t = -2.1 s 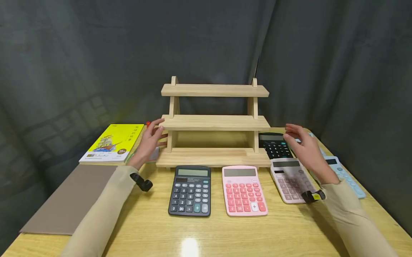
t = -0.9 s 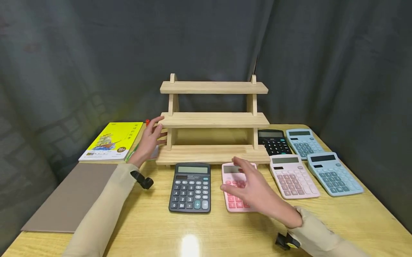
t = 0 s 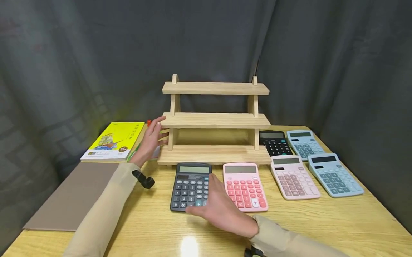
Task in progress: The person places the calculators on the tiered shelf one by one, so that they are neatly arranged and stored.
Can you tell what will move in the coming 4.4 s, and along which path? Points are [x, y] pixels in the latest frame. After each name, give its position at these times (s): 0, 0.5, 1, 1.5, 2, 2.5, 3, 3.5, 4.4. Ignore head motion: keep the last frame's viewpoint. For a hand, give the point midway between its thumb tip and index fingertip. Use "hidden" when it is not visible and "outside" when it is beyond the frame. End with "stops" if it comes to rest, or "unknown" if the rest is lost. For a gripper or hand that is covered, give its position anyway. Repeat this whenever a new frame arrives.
dark gray calculator: [192, 187] [184, 190] [182, 191] [182, 190] [184, 191] [184, 191] [183, 188] [202, 157] [197, 89]
right hand: [195, 192] [186, 193] [179, 195] [179, 194] [183, 198] [184, 198] [186, 196] [203, 164] [199, 92]

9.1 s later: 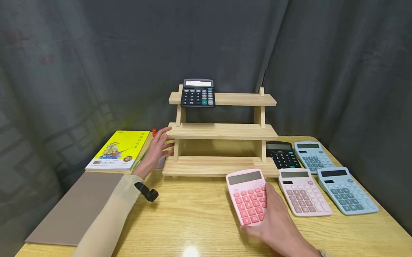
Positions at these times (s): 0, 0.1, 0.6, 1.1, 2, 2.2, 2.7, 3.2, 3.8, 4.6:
pink calculator with bright pink keys: [250, 197] [253, 193] [262, 143] [253, 105] [248, 93] stops
right hand: [256, 205] [258, 200] [264, 149] [253, 106] [251, 96] [252, 96] [252, 97] [269, 105] [299, 164] [313, 198]

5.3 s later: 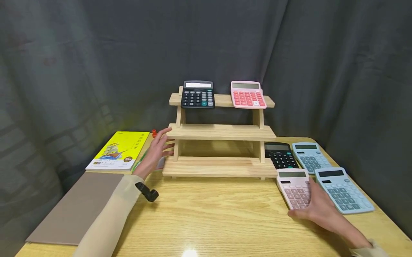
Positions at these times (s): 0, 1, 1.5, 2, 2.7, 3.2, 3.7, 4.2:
pale pink calculator: [298, 191] [305, 178] [255, 153] [219, 132] [199, 126] [195, 126] stops
right hand: [303, 195] [310, 188] [256, 160] [221, 137] [199, 130] [193, 129] [200, 128] [244, 144]

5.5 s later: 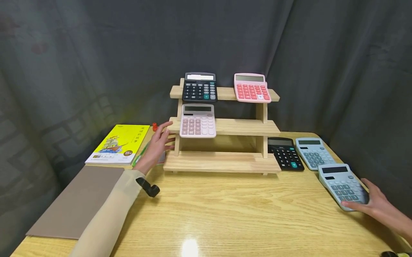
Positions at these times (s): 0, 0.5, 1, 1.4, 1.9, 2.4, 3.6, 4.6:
light blue calculator: [345, 187] [343, 185] [338, 180] [331, 167] [292, 146] [259, 129] [253, 123] [253, 123]
right hand: [361, 190] [355, 192] [350, 187] [344, 175] [300, 154] [264, 136] [277, 124] [292, 162]

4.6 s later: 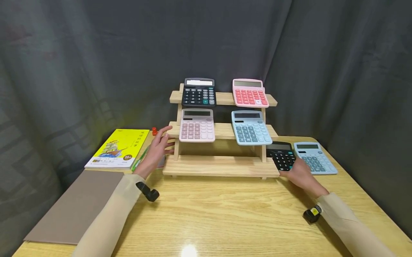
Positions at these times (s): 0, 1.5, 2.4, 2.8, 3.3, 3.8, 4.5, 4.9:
black calculator: [282, 158] [295, 155] [249, 170] [218, 163] [200, 160] [195, 160] stops
right hand: [291, 166] [300, 163] [254, 177] [223, 170] [200, 165] [196, 169] [224, 167] [298, 154]

